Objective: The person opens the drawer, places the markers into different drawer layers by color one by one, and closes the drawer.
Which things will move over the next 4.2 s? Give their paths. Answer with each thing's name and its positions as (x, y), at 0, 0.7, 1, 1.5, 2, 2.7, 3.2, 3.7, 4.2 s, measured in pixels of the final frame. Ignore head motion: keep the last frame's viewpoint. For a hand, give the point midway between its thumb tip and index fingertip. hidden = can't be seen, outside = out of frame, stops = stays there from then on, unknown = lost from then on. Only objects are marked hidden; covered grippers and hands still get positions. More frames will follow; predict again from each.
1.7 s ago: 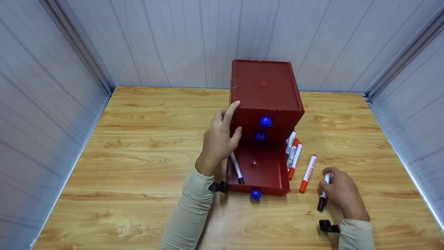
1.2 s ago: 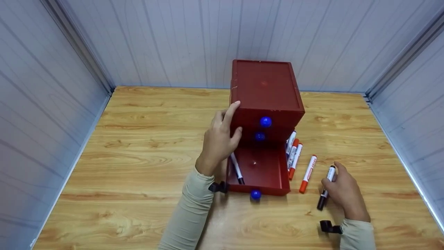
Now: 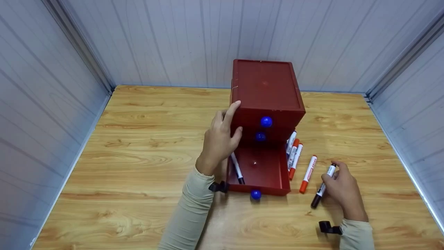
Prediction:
white marker with black cap: (323, 185) (317, 182) (315, 179) (312, 172) (310, 169) (302, 161) (294, 157) (285, 156) (275, 159)
right hand: (327, 166) (320, 161) (318, 157) (314, 151) (314, 147) (311, 143) (306, 140) (295, 140) (283, 143)

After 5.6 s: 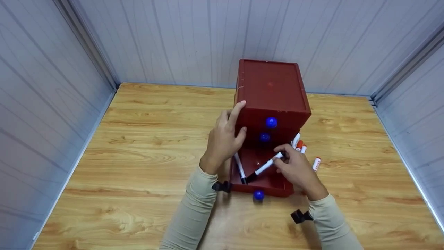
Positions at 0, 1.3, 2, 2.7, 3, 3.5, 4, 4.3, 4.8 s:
dark red bottom drawer with blue knob: (262, 172) (262, 172) (262, 172) (262, 172) (262, 172) (262, 172) (262, 171) (262, 169) (262, 162)
right hand: (271, 154) (269, 159) (266, 178) (262, 189) (260, 195) (256, 198) (254, 199) (254, 197) (256, 187)

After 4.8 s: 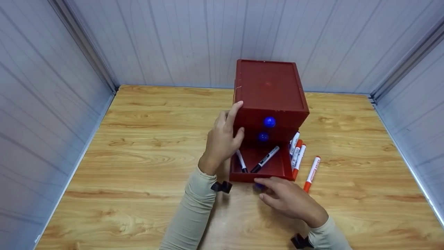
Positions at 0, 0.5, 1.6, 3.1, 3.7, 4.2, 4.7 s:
dark red bottom drawer with blue knob: (261, 162) (261, 156) (262, 148) stops
right hand: (255, 187) (255, 175) (257, 158) (258, 152) (263, 147) (258, 141) (257, 138)

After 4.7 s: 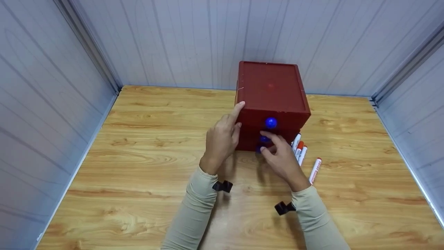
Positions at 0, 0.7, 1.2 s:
right hand: (258, 139) (258, 146) (260, 153)

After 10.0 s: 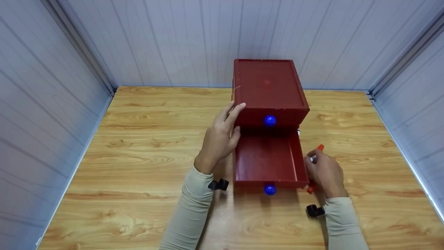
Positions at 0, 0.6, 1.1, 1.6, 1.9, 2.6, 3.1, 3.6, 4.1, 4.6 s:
white marker with red cap: (314, 157) (315, 155) (315, 150) (321, 148) (323, 149) (323, 147) (327, 144) (329, 140) (330, 134) (329, 133)
right hand: (305, 155) (308, 150) (313, 146) (317, 144) (319, 145) (320, 144) (324, 142) (327, 138) (327, 132) (323, 132)

